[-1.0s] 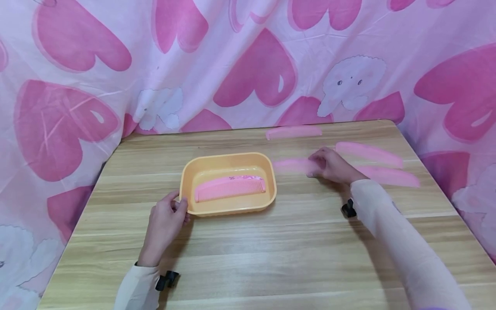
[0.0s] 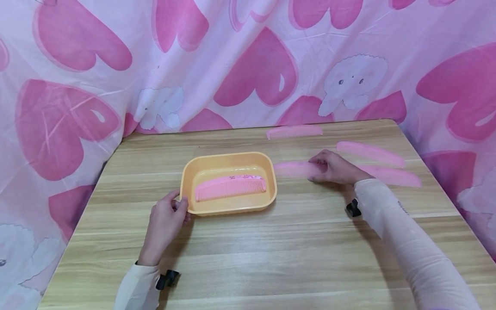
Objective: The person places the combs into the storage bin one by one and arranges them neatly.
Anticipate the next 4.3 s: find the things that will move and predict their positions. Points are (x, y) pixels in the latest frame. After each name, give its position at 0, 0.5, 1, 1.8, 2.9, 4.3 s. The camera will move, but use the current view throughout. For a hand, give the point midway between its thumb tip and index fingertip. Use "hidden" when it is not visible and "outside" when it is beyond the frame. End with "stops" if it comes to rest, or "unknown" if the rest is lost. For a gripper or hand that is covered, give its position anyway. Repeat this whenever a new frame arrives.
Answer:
pink plastic comb: (301, 169) (301, 169) (301, 166) (302, 154) (248, 160) (228, 184)
right hand: (312, 171) (312, 172) (313, 170) (314, 156) (261, 163) (235, 184)

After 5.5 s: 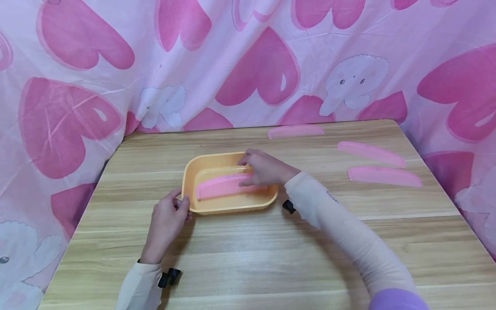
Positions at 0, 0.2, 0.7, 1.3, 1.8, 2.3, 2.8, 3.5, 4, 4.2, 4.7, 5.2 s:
pink plastic comb: (296, 130) (296, 130) (296, 130) (296, 130) (295, 130) (294, 131) (293, 132) (287, 137) (288, 144) (290, 148) (297, 158) (302, 169)
right hand: (239, 176) (246, 166) (285, 148) (308, 138) (308, 134) (309, 138) (305, 133) (299, 139) (299, 145) (300, 149) (306, 161) (312, 171)

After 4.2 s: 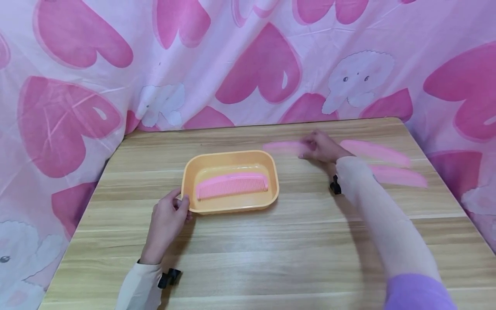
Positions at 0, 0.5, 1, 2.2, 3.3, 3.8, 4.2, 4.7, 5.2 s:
pink plastic comb: (291, 147) (299, 158) (303, 169) (303, 171) (308, 160) (300, 150) (279, 148) (246, 154) (228, 168)
right hand: (302, 148) (308, 160) (314, 170) (312, 173) (323, 164) (315, 154) (294, 152) (261, 157) (241, 170)

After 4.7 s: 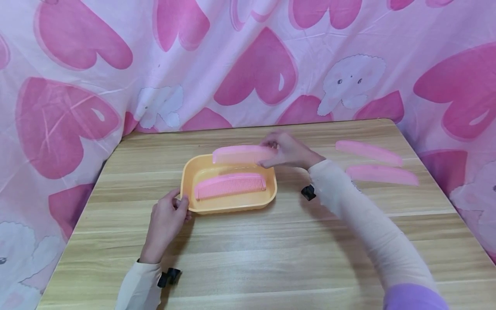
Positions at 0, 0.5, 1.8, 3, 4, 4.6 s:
pink plastic comb: (245, 154) (227, 167) (229, 182) stops
pink plastic comb: (383, 174) (383, 174) (383, 174) (383, 174) (379, 173) (373, 172)
right hand: (259, 157) (240, 170) (238, 182) (308, 151) (384, 174) (377, 175)

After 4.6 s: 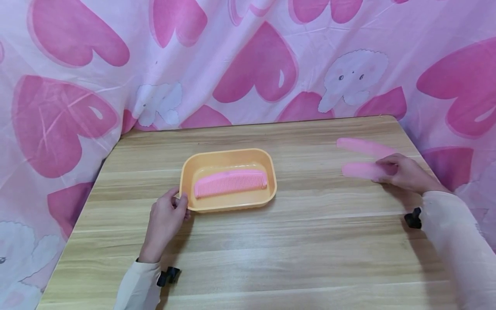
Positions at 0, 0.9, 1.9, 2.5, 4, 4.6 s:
pink plastic comb: (374, 171) (331, 171) (318, 173) (314, 173) (292, 158) (252, 158)
right hand: (379, 174) (334, 171) (324, 174) (321, 177) (301, 159) (263, 162)

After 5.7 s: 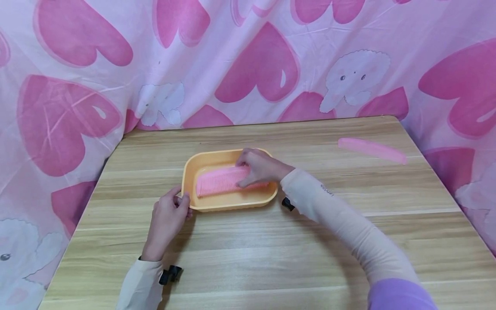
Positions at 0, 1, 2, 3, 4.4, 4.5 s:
pink plastic comb: (373, 148) (373, 148) (373, 148) (370, 148) (348, 150) (344, 151)
right hand: (236, 177) (237, 177) (304, 147) (376, 149) (353, 153) (349, 155)

